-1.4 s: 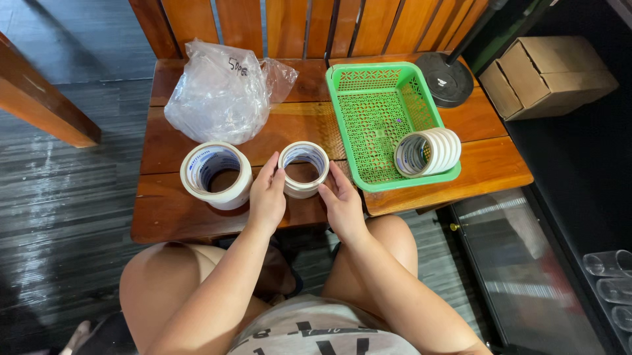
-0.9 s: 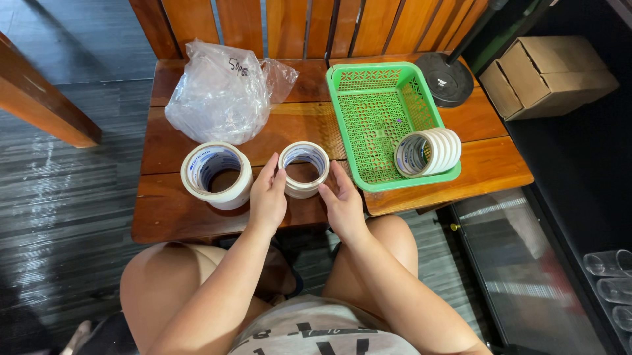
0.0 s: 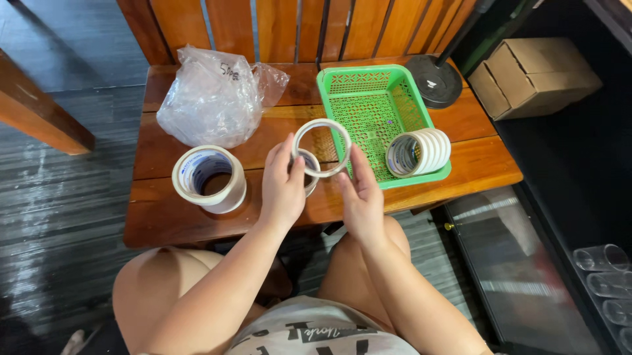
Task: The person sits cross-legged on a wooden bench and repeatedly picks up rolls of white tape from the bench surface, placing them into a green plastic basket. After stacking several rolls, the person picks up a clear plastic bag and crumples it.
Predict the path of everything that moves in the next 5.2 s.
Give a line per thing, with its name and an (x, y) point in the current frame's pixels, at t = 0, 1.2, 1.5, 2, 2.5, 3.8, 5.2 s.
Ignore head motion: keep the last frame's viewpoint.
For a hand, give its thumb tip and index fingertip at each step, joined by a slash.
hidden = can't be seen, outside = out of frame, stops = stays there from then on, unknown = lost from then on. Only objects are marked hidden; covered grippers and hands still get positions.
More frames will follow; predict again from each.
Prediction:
thin white tape roll: (321, 148) (395, 152) (396, 154) (398, 154) stops
left hand: (300, 159)/(292, 136) (387, 146)/(387, 132) (391, 147)/(390, 133) (395, 149)/(391, 133) (395, 137)/(382, 114) (274, 176)/(267, 157) (275, 177)/(268, 161)
right hand: (342, 175)/(356, 146) (408, 193)/(418, 165) (407, 196)/(416, 167) (404, 196)/(419, 167) (402, 186)/(427, 158) (306, 195)/(320, 165) (308, 199)/(324, 167)

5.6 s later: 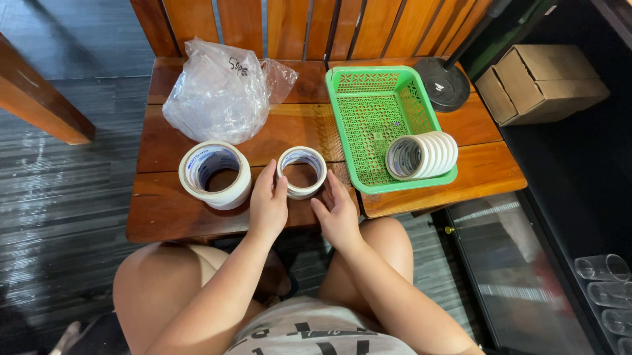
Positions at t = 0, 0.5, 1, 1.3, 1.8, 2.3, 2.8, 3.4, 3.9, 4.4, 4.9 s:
thin white tape roll: (301, 170) (300, 170) (300, 169) (303, 163) (361, 149) (403, 151) (403, 153) (402, 157) stops
left hand: (282, 176)/(273, 160) (285, 175)/(275, 160) (288, 175)/(274, 157) (289, 173)/(275, 151) (341, 159)/(338, 130) (386, 152)/(387, 131) (391, 156)/(389, 143) (391, 157)/(389, 146) (395, 156)/(388, 144) (338, 125)/(332, 101) (291, 188)/(273, 162)
right hand: (313, 202)/(330, 172) (311, 196)/(325, 168) (312, 198)/(325, 170) (318, 197)/(331, 165) (374, 185)/(391, 160) (404, 193)/(425, 169) (407, 199)/(421, 169) (406, 200)/(419, 171) (406, 199)/(419, 171) (371, 196)/(374, 177) (310, 205)/(331, 171)

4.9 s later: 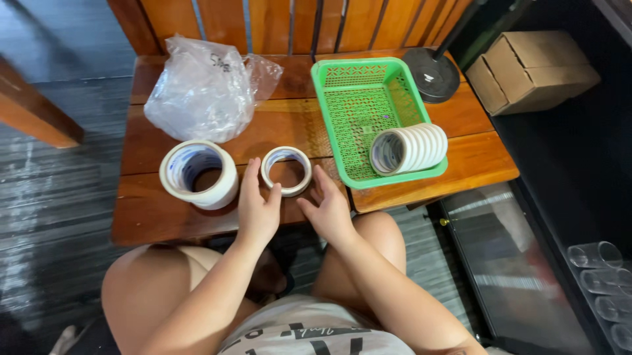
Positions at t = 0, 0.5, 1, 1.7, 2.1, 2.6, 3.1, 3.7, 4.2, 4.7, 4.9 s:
thin white tape roll: (285, 170) (286, 168) (286, 168) (286, 168) (285, 169) (286, 166) (298, 160) (375, 144) (386, 147) stops
left hand: (276, 185)/(257, 159) (277, 182)/(258, 158) (277, 184)/(261, 161) (277, 185)/(260, 163) (279, 185)/(260, 161) (281, 186)/(259, 159) (296, 183)/(267, 147) (360, 149)/(355, 122) (379, 147)/(377, 122) (380, 145)/(378, 126) (382, 144)/(380, 127)
right hand: (297, 201)/(318, 166) (294, 192)/(312, 161) (294, 192)/(310, 160) (294, 192)/(310, 161) (294, 191)/(309, 161) (298, 189)/(312, 160) (306, 195)/(329, 160) (385, 183)/(408, 156) (390, 195)/(402, 164) stops

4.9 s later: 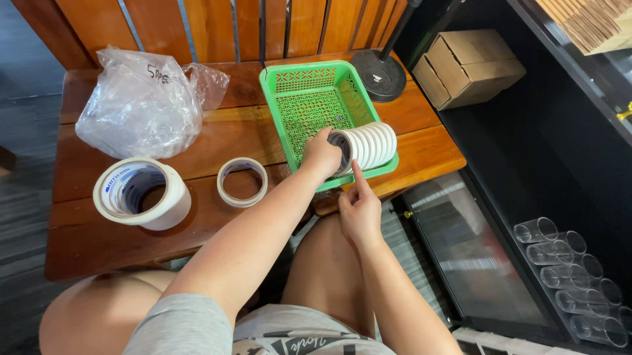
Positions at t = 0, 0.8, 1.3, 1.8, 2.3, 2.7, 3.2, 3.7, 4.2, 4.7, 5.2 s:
thin white tape roll: (242, 181) (242, 181) (242, 181) (238, 182) (238, 182) (237, 182) (237, 182) (237, 178) (292, 152) (334, 146) (333, 154)
left hand: (332, 147)/(330, 130) (305, 131)/(297, 104) (233, 194)/(224, 173) (226, 194)/(209, 174) (227, 196)/(212, 178) (227, 196)/(211, 178) (227, 197)/(210, 177) (233, 194)/(208, 172) (282, 163)/(262, 126) (322, 149)/(327, 116) (327, 145)/(328, 126)
right hand: (344, 196)/(353, 165) (335, 190)/(347, 162) (258, 215)/(265, 183) (256, 201)/(266, 177) (255, 202)/(265, 175) (256, 202)/(265, 175) (256, 201)/(266, 176) (257, 205)/(267, 177) (303, 196)/(323, 161) (335, 194)/(350, 165) (336, 200)/(348, 169)

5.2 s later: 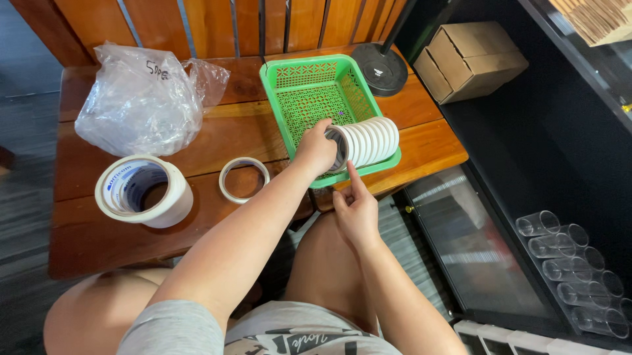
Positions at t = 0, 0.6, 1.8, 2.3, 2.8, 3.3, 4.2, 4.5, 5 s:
thin white tape roll: (244, 179) (244, 179) (244, 179) (242, 180) (242, 181) (242, 180) (255, 170) (285, 152) (328, 142)
left hand: (328, 140)/(329, 121) (333, 142)/(330, 124) (241, 177)/(231, 152) (228, 189)/(214, 165) (229, 190)/(217, 166) (230, 191)/(222, 168) (245, 180)/(237, 153) (276, 156)/(272, 126) (320, 135)/(320, 112)
right hand: (338, 195)/(349, 164) (336, 196)/(350, 164) (267, 214)/(271, 188) (262, 200)/(271, 177) (262, 200)/(268, 178) (261, 201)/(268, 178) (273, 210)/(287, 169) (300, 202)/(316, 160) (327, 200)/(350, 160)

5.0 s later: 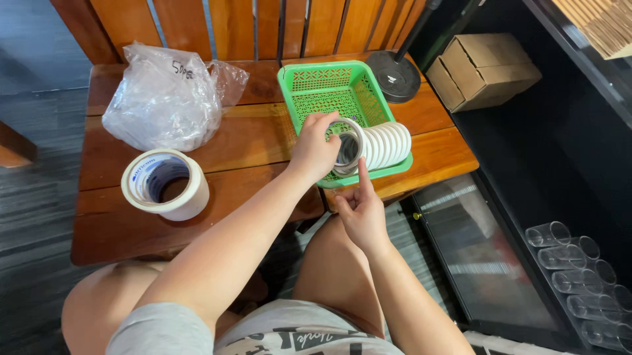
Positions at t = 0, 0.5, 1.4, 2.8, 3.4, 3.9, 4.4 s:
thin white tape roll: (343, 143) (344, 151) (346, 153) (336, 156) stops
left hand: (335, 136)/(337, 114) (350, 125)/(342, 125) (352, 130)/(343, 131) (143, 152)/(122, 135) (114, 184)/(105, 166) (119, 190)/(116, 174) (118, 187)/(113, 169)
right hand: (340, 199)/(363, 161) (334, 209)/(355, 167) (332, 204)/(359, 169) (291, 186)/(293, 168) (219, 190)/(213, 166) (200, 194)/(198, 168) (198, 197)/(196, 169)

